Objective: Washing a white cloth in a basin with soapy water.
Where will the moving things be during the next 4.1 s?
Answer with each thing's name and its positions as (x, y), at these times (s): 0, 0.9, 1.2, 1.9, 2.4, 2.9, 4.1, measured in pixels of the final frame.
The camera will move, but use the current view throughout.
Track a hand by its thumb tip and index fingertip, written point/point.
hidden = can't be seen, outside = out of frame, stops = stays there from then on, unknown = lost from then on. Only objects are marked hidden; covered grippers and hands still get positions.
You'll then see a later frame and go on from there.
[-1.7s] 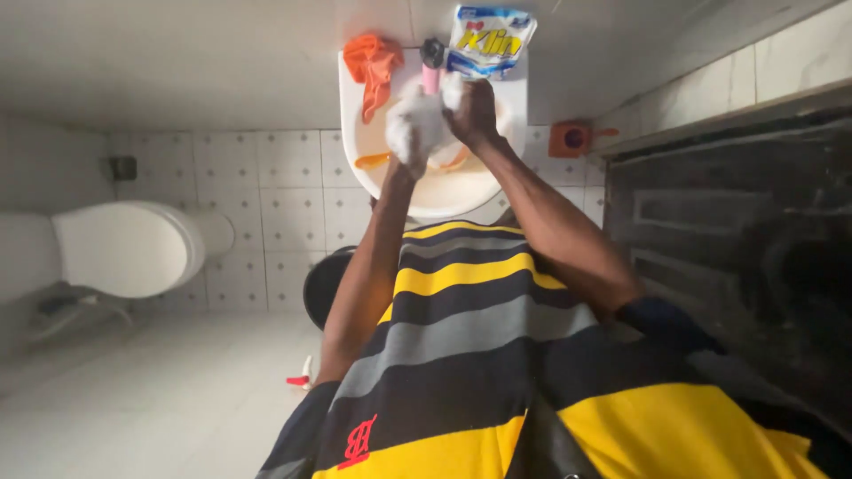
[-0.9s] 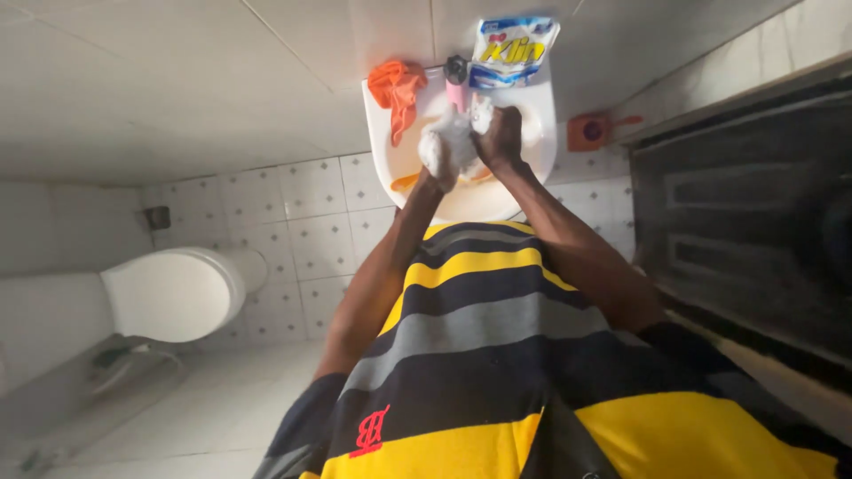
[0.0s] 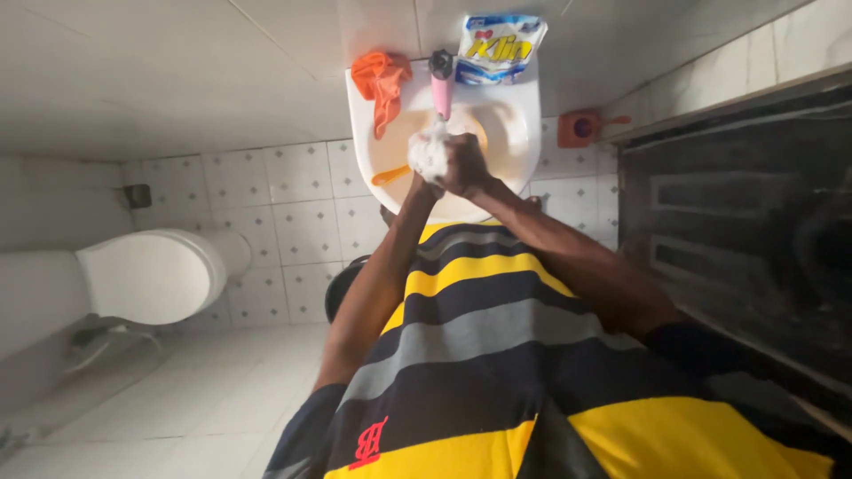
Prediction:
white cloth: (430, 153) (450, 147) (447, 143) (450, 139) (444, 142) (450, 145) (470, 138)
left hand: (446, 137)/(452, 130) (433, 122)/(453, 124) (424, 141)/(434, 120) (385, 130)/(392, 122) (431, 131)/(438, 129) (384, 134)/(395, 124) (440, 174)/(441, 171)
right hand: (429, 152)/(430, 138) (458, 139)/(461, 131) (473, 138)/(487, 121) (516, 135)/(518, 126) (447, 145)/(443, 129) (499, 117)/(500, 119) (484, 112)/(489, 103)

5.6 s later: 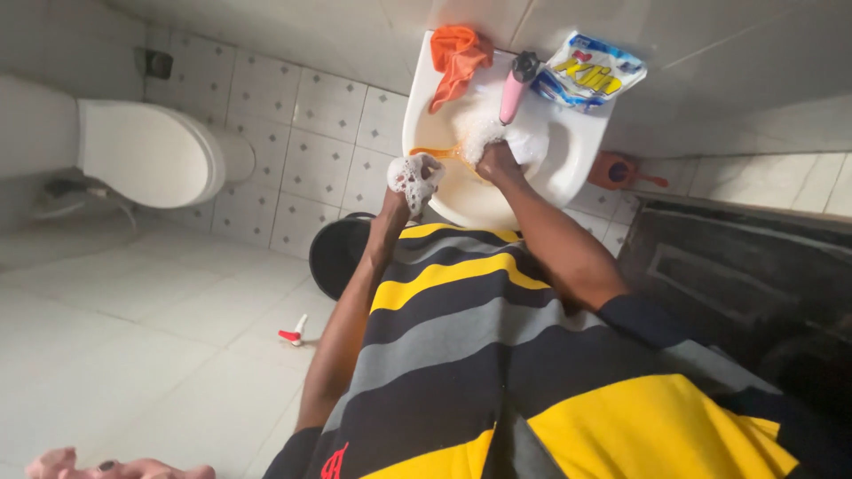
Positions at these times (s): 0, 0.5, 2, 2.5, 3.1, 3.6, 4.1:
white cloth: (513, 140) (487, 160) (510, 141) (508, 121) (474, 151) (501, 146) (476, 153)
left hand: (440, 179)/(440, 171) (460, 177)/(460, 154) (465, 160)/(460, 143) (464, 133)/(485, 110) (476, 124)/(493, 125) (465, 119)/(480, 120) (485, 146)/(485, 139)
right hand: (476, 157)/(480, 148) (479, 174)/(473, 161) (533, 160)/(531, 133) (538, 142)/(541, 116) (480, 150)/(479, 144) (540, 121)/(537, 118) (490, 149)/(492, 142)

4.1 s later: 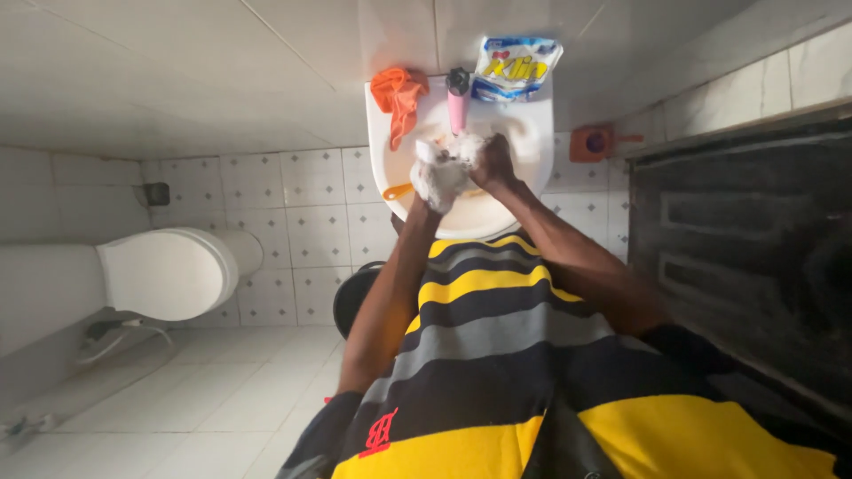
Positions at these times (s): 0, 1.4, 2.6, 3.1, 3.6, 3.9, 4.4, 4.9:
white cloth: (446, 162) (448, 161) (452, 172) (450, 166) (440, 140) (462, 141) (467, 161) (459, 156)
left hand: (453, 155)/(452, 148) (442, 135)/(451, 144) (424, 158)/(425, 163) (450, 169)/(447, 166) (451, 144)/(451, 136) (460, 157)/(461, 151) (449, 175)/(453, 161) (448, 185)/(451, 177)
right hand: (456, 155)/(456, 148) (464, 143)/(458, 145) (489, 156)/(489, 143) (476, 181)/(463, 174) (469, 174)/(460, 161) (475, 166)/(461, 155) (505, 141)/(505, 140) (468, 164)/(464, 152)

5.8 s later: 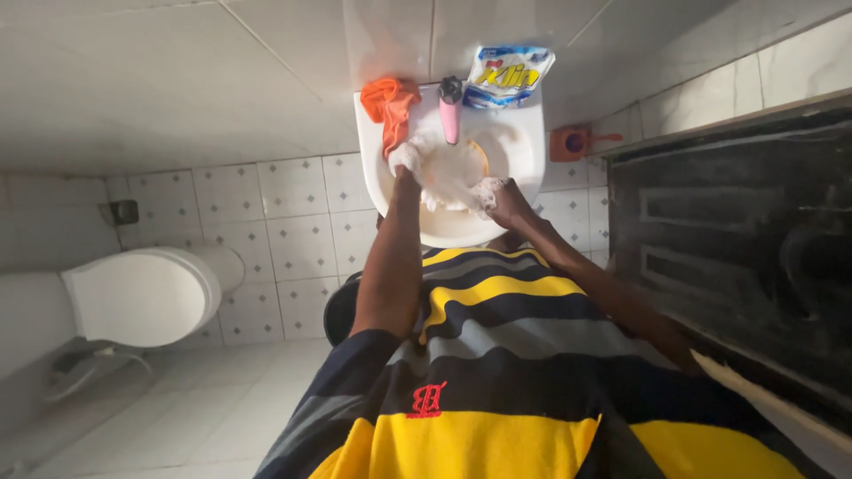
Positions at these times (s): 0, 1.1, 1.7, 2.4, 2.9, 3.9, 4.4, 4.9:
white cloth: (446, 174) (465, 188) (454, 185) (476, 187) (467, 191) (459, 191) (449, 190) (453, 181)
left hand: (421, 145)/(417, 131) (435, 197)/(436, 188) (448, 214)/(449, 207) (448, 208)/(448, 198) (437, 200)/(434, 191) (428, 194)/(424, 188) (434, 206)/(431, 196) (404, 195)/(406, 181)
right hand: (484, 194)/(477, 189) (485, 145)/(482, 142) (456, 203)/(444, 186) (497, 184)/(496, 175) (486, 170)/(488, 156) (515, 203)/(502, 196) (459, 193)/(453, 168) (518, 208)/(493, 188)

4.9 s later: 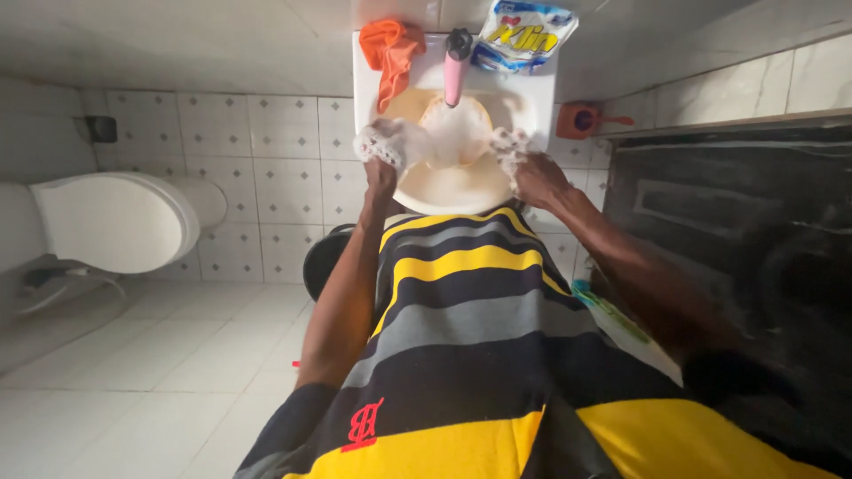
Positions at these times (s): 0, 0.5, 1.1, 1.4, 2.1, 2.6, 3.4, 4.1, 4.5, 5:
white cloth: (450, 138) (476, 149) (462, 138) (455, 136) (454, 145) (452, 155) (451, 156) (434, 157) (438, 151) (446, 151)
left hand: (396, 148)/(401, 133) (464, 150)/(463, 146) (430, 138)/(430, 136) (442, 107)/(446, 103) (447, 191)/(440, 175) (434, 175)/(439, 152) (446, 189)/(453, 173) (443, 157)/(446, 149) (432, 145)/(436, 149) (409, 112)/(415, 121)
right hand: (514, 176)/(491, 152) (491, 167)/(491, 152) (472, 172)/(464, 160) (476, 173)/(471, 156) (479, 176)/(469, 157) (476, 184)/(469, 165) (454, 166)/(442, 159) (432, 181)/(421, 177) (437, 144)/(436, 145) (466, 141)/(458, 124)

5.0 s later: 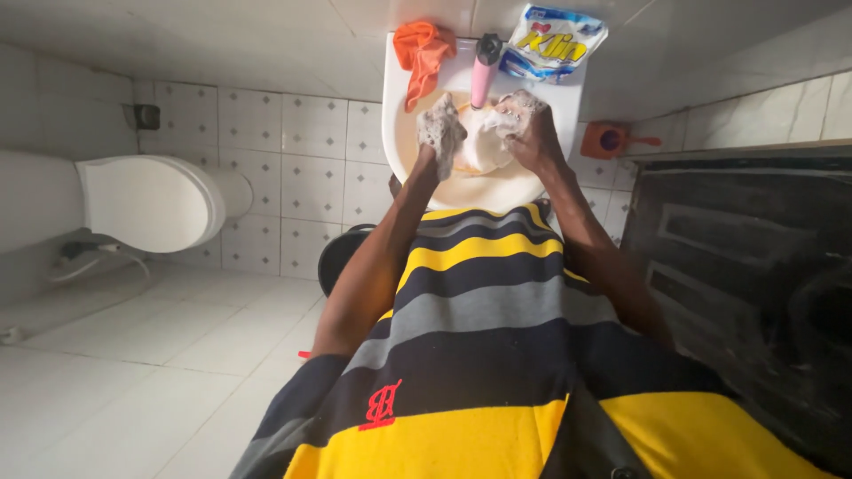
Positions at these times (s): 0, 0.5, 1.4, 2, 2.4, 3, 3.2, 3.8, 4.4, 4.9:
left hand: (447, 101)/(453, 110) (458, 93)/(468, 99) (502, 116)/(502, 106) (483, 148)/(490, 136) (475, 159)/(467, 143) (503, 168)/(517, 150) (504, 172)/(520, 156) (466, 118)/(475, 138) (466, 138)/(469, 135) (449, 123)/(469, 121)
right hand: (505, 131)/(498, 113) (504, 148)/(502, 125) (498, 144)/(487, 131) (496, 141)/(493, 127) (483, 163)/(476, 152) (491, 157)/(491, 137) (490, 168)/(487, 145) (491, 140)/(480, 138) (484, 140)/(475, 131) (472, 149)/(466, 141)

